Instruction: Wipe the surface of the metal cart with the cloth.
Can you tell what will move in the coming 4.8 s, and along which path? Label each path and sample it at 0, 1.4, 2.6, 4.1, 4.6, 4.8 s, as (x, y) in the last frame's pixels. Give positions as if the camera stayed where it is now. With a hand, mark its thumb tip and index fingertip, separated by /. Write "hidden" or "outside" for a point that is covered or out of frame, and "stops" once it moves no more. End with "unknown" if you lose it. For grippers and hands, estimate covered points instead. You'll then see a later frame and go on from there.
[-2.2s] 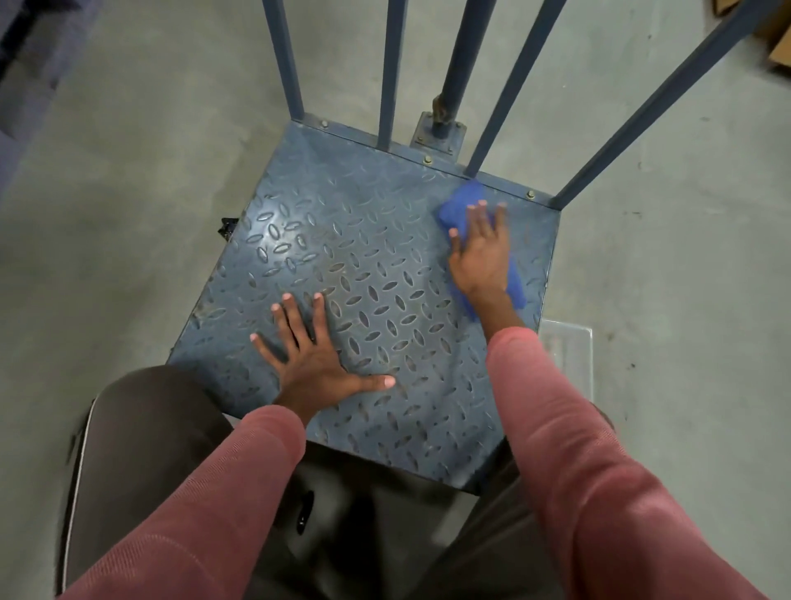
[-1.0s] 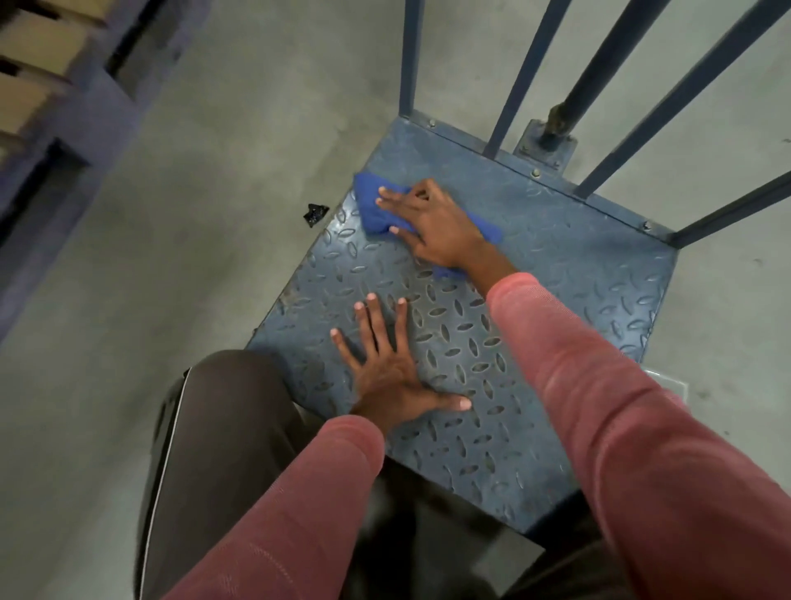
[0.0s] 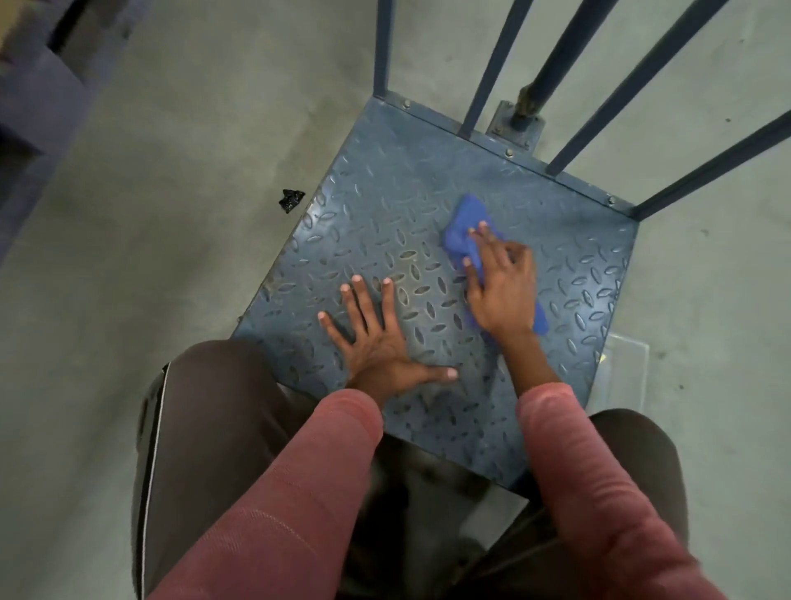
blue cloth: (492, 266) (526, 338) (412, 278) (405, 317) (377, 320) (377, 320)
left hand: (463, 372)/(380, 279) (435, 413)/(398, 298) (347, 392)/(332, 329) (309, 427)/(291, 347) (229, 440)/(268, 348) (237, 440)/(264, 353)
right hand: (470, 263)/(477, 232) (506, 330)/(527, 301) (384, 261)/(394, 236) (381, 305)/(395, 275) (349, 312)/(351, 285) (351, 312)/(354, 283)

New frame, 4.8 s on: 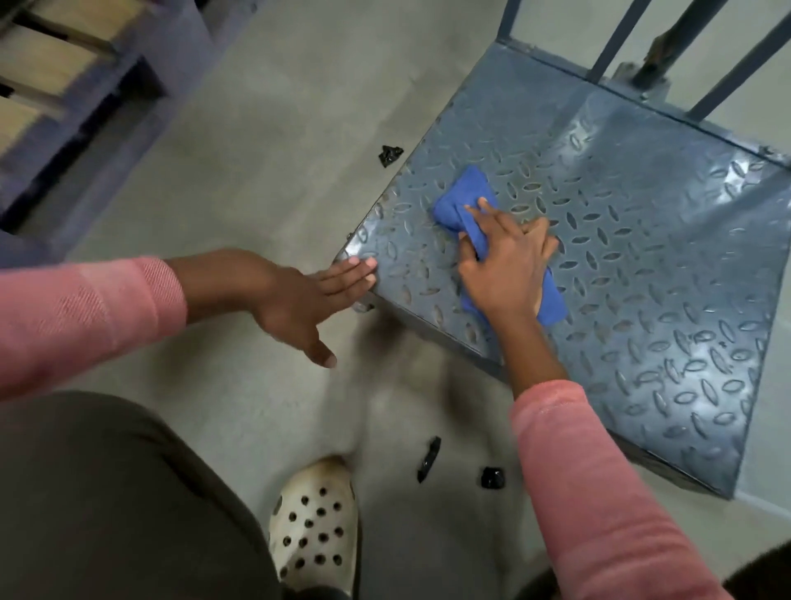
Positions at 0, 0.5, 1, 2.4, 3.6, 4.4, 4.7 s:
blue cloth: (497, 250) (532, 301) (485, 285) (447, 314) (564, 372) (568, 383) (677, 456)
left hand: (339, 355)/(374, 269) (350, 344)/(358, 281) (331, 339)/(352, 284) (330, 344)/(353, 287) (388, 355)/(423, 279) (464, 419)/(498, 329) (473, 414)/(518, 331)
right hand: (471, 236)/(475, 209) (505, 276)/(516, 247) (440, 271)/(451, 239) (418, 311)/(398, 280) (553, 331)/(592, 315) (557, 352)/(591, 329) (684, 425)/(724, 413)

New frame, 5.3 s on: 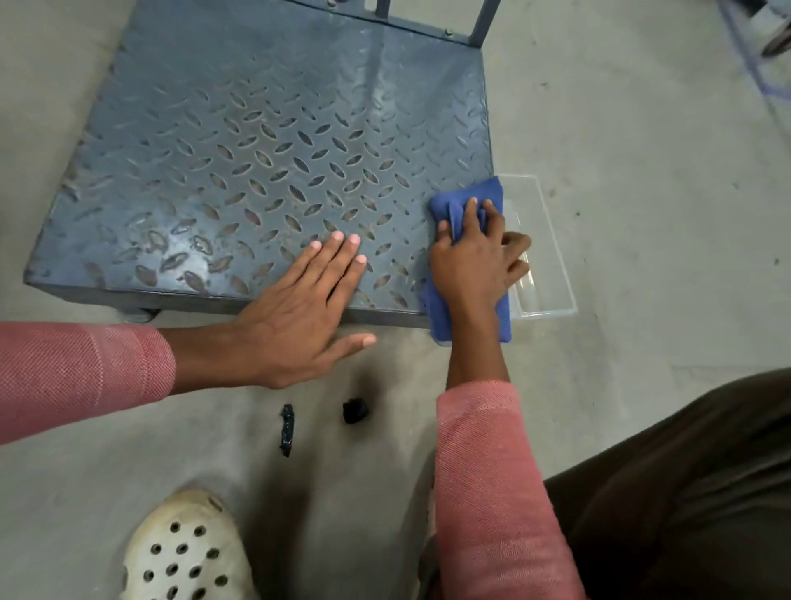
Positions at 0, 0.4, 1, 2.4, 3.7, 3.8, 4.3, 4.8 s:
blue cloth: (468, 259) (470, 264) (479, 218) (476, 149) (462, 245) (440, 258) (405, 269) (382, 241)
left hand: (371, 329)/(357, 249) (383, 256)/(369, 195) (402, 189)/(381, 139) (376, 121)/(359, 81) (281, 207)/(265, 159) (272, 222)/(256, 175) (270, 231)/(252, 183) (265, 194)/(251, 150)
right hand: (447, 224)/(475, 201) (452, 224)/(495, 210) (462, 186)/(488, 165) (450, 116)/(464, 98) (437, 215)/(464, 191) (417, 225)/(449, 199) (372, 232)/(401, 204) (345, 207)/(373, 179)

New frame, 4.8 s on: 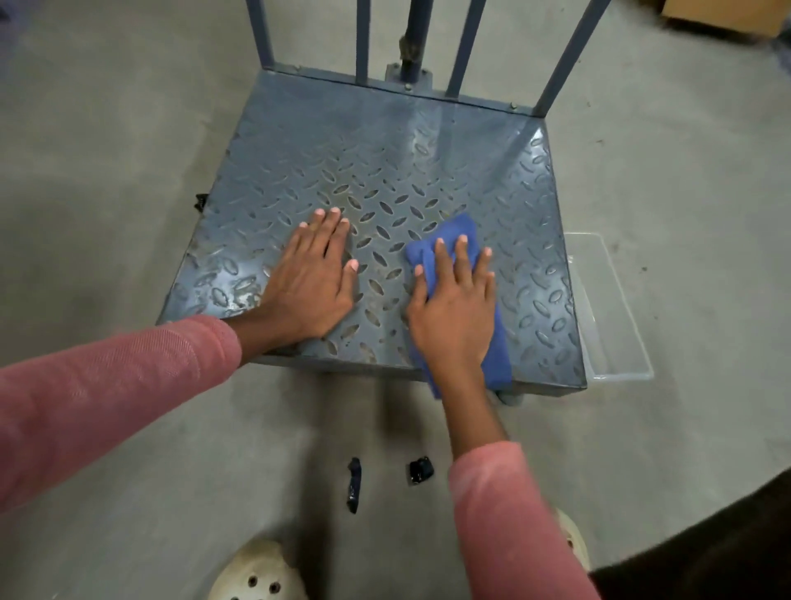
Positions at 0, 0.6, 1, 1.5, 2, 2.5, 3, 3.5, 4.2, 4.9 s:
blue cloth: (457, 303) (424, 273) (437, 196) (389, 149) (308, 132) (389, 142) (412, 196) (413, 270) (428, 293) (369, 320)
left hand: (353, 261)/(340, 220) (358, 217)/(347, 180) (360, 187)/(344, 150) (357, 170)/(300, 137) (342, 167)/(268, 146) (333, 171)/(279, 150) (323, 208)/(304, 167) (302, 250)/(285, 209) (272, 277)/(254, 237) (263, 286)/(237, 246)
right hand: (424, 272)/(449, 245) (383, 251)/(397, 217) (401, 173)/(417, 150) (351, 139)/(346, 116) (274, 128)/(260, 108) (349, 141)/(341, 121) (372, 181)/(381, 156) (364, 261)/(366, 228) (386, 270)/(402, 237) (321, 311)/(327, 271)

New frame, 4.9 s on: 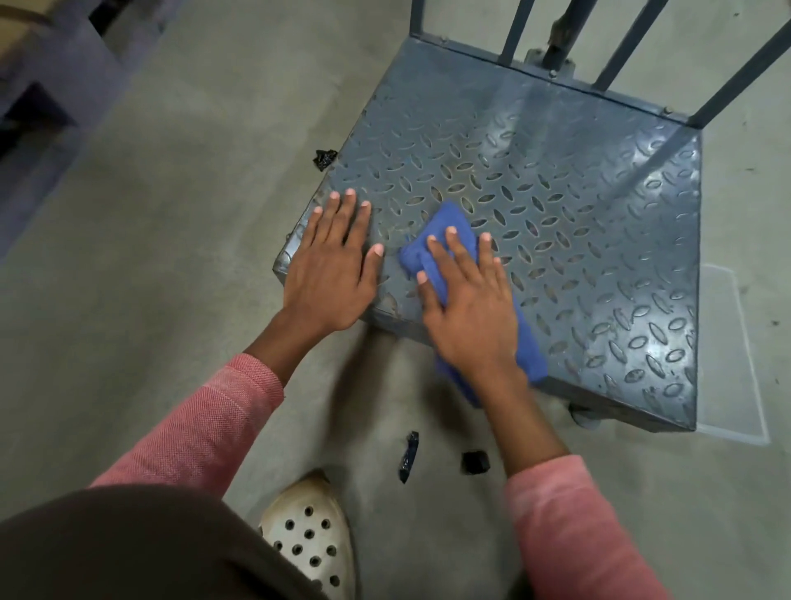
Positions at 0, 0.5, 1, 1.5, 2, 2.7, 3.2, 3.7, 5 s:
blue cloth: (470, 301) (442, 289) (457, 300) (467, 306) (453, 303) (436, 193) (461, 200) (479, 239) (501, 256)
left hand: (377, 244)/(360, 201) (363, 246)/(348, 203) stops
right hand: (426, 280)/(438, 243) (398, 276)/(412, 238) (415, 283)/(414, 250) (429, 294)/(422, 257) (406, 295)/(407, 255) (387, 184)/(389, 158) (415, 183)/(416, 162) (429, 229)/(427, 202) (453, 228)/(459, 205)

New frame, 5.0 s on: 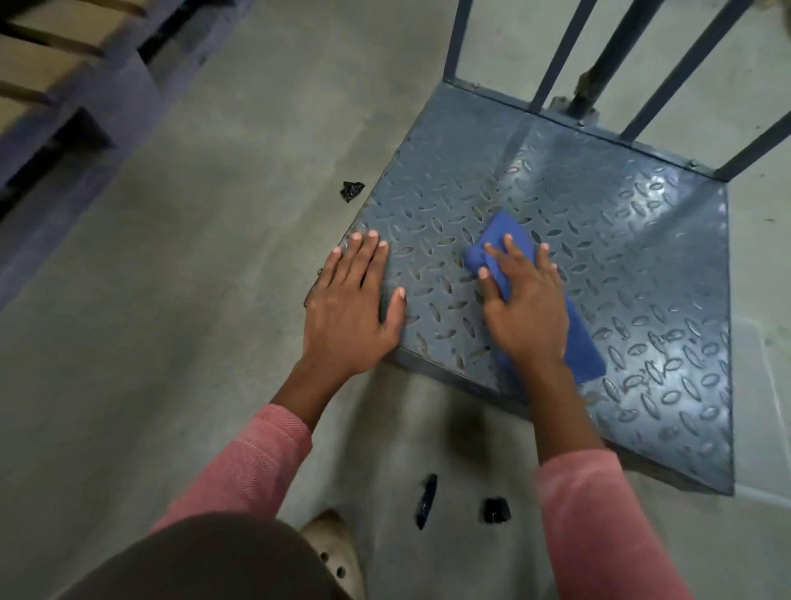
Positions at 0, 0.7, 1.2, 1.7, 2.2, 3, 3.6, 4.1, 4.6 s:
blue cloth: (531, 302) (496, 319) (582, 365) (516, 326) (453, 307) (514, 378) (453, 359) (432, 351) (488, 320)
left hand: (397, 286)/(377, 240) (375, 318)/(361, 272) (375, 321)/(361, 273) (374, 326)/(359, 277) (363, 345)/(348, 291) (303, 369)/(324, 310) (286, 381)/(324, 317) (287, 373)/(322, 326) (287, 378)/(323, 313)
right hand: (485, 271)/(489, 248) (449, 299)/(444, 270) (541, 324)/(554, 298) (471, 298)/(487, 269) (404, 296)/(411, 262) (465, 347)/(481, 311) (407, 336)/(419, 300) (379, 335)/(378, 300) (442, 297)/(446, 264)

